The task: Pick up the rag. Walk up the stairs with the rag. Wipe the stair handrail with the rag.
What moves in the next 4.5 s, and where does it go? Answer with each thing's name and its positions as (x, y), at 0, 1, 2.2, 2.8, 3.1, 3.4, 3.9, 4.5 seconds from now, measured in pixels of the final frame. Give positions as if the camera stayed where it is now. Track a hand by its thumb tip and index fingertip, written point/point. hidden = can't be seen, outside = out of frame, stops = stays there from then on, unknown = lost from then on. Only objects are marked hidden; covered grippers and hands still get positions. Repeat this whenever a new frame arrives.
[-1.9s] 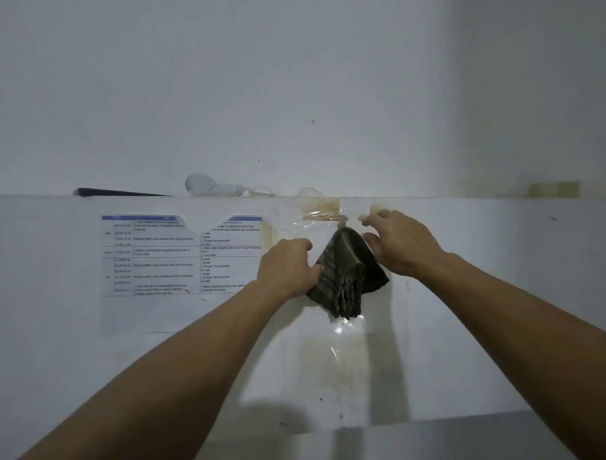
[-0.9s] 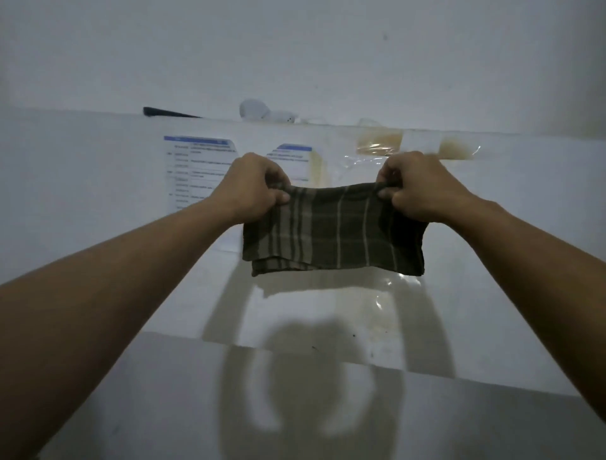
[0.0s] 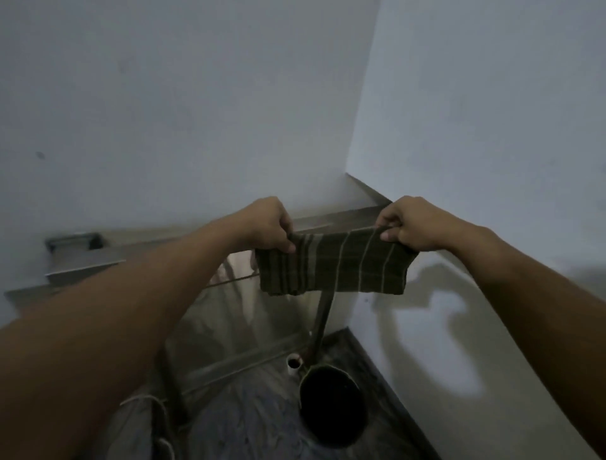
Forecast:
green striped rag: (335, 263) outside hidden hidden hidden hidden hidden hidden
right hand: (381, 237)/(375, 234) outside unknown

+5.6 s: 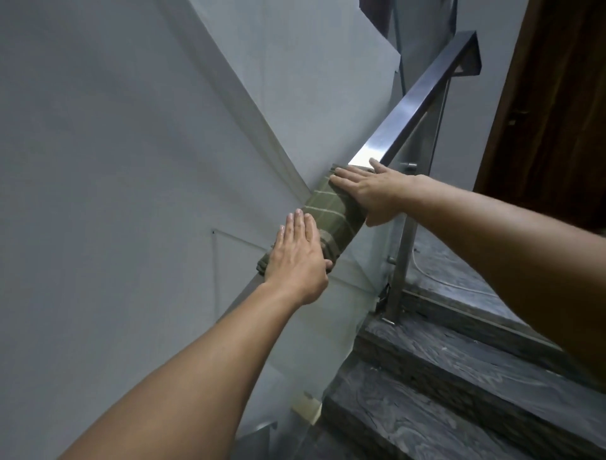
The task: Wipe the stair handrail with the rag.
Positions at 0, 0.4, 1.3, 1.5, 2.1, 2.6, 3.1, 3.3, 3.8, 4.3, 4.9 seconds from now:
green striped rag: (327, 218) (322, 222) (287, 268) (272, 287) (214, 362) outside outside outside outside outside hidden
left hand: (328, 255)/(305, 209) (325, 262)/(303, 213) (287, 314)/(256, 259) (271, 338)/(235, 280) (204, 431)/(164, 361) outside outside outside outside unknown
right hand: (364, 215)/(333, 173) (358, 210)/(328, 180) (319, 265)/(293, 215) (306, 283)/(280, 230) (256, 356)/(224, 294) outside/(155, 377) outside outside outside outside unknown

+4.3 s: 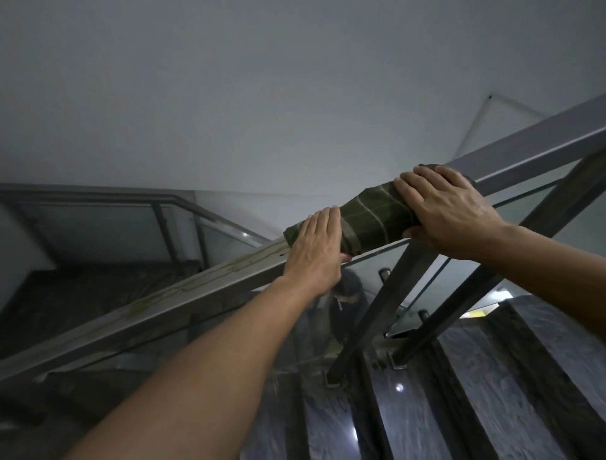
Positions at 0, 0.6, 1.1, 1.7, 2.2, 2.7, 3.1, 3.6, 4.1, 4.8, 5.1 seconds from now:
green striped rag: (369, 216) (288, 253) (253, 269) (200, 290) (164, 304) (123, 322) (82, 340) (41, 357) (21, 366) outside outside
left hand: (350, 253)/(336, 202) (268, 286)/(255, 240) (233, 302)/(224, 258) (186, 317)/(175, 278) (152, 331)/(140, 290) (113, 350)/(101, 311) (75, 365)/(61, 329) (32, 378)/(17, 343) (15, 386)/(1, 351) outside outside
right hand: (403, 238)/(396, 183) (318, 274)/(309, 225) (284, 288)/(272, 239) (223, 309)/(214, 263) (184, 322)/(181, 279) (140, 339)/(136, 300) (98, 356)/(95, 319) (57, 374)/(58, 336) (34, 381)/(36, 345) outside outside

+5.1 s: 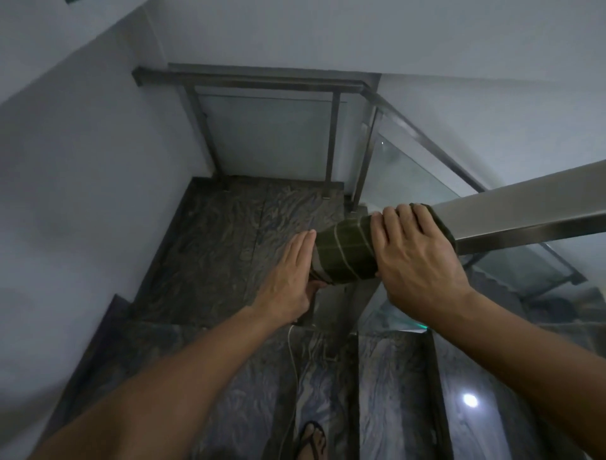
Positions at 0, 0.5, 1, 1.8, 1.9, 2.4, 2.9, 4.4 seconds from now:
green striped rag: (348, 249) (347, 250) (327, 255) (306, 269) (303, 274) (292, 287) (277, 291) (287, 291)
left hand: (322, 280)/(308, 230) (318, 280)/(309, 232) (317, 286)/(301, 236) (306, 308)/(302, 261) (303, 304)/(300, 263) (289, 302)/(308, 291) (257, 283)/(275, 274) (280, 278)/(302, 280)
right hand: (378, 259)/(387, 212) (370, 257)/(383, 210) (347, 278)/(354, 226) (302, 280)/(302, 234) (294, 282)/(291, 236) (296, 300)/(282, 264) (278, 319)/(287, 290) (273, 307)/(292, 314)

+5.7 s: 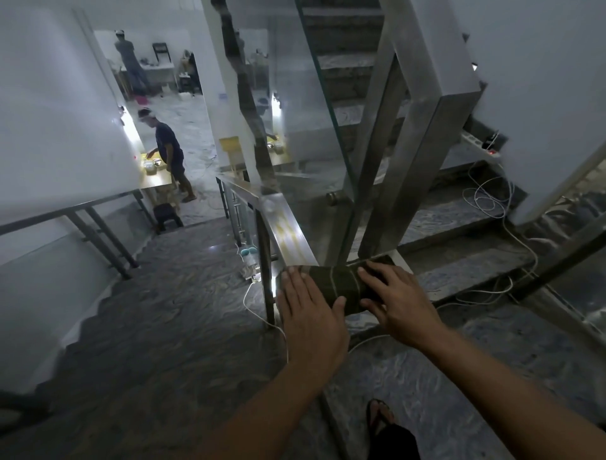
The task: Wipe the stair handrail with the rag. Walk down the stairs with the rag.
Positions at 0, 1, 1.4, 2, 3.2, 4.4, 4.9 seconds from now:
green striped rag: (337, 286) (294, 242) (285, 224) (289, 241) (401, 364) (599, 259) outside
left hand: (340, 295)/(302, 275) (293, 232)/(300, 211) (285, 208)/(286, 195) (279, 233)/(281, 213) (373, 356)/(363, 329) outside/(582, 238) outside
right hand: (362, 302)/(361, 268) (283, 309)/(304, 272) (269, 278)/(290, 244) (283, 307)/(297, 274) (423, 336)/(410, 313) outside outside

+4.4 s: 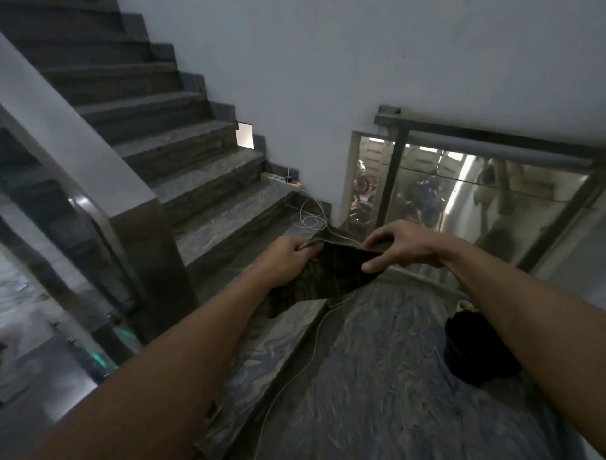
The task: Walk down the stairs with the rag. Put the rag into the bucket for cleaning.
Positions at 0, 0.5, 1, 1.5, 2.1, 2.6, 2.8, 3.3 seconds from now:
green striped rag: (325, 272) (390, 197) (438, 168) (460, 175) (506, 238) (506, 294) (502, 313) (485, 328)
left hand: (324, 245)/(313, 260) (377, 189)/(373, 190) (417, 170)/(421, 157) (432, 170)/(436, 172) (478, 224)/(480, 229) (485, 277)/(485, 281) (486, 293)/(489, 297) (465, 315)/(467, 318)
right hand: (365, 266)/(361, 255) (419, 187)/(421, 193) (461, 163)/(466, 165) (489, 177)/(487, 174) (535, 246)/(534, 246) (534, 309)/(529, 307) (523, 326)/(523, 325) (495, 345)/(498, 345)

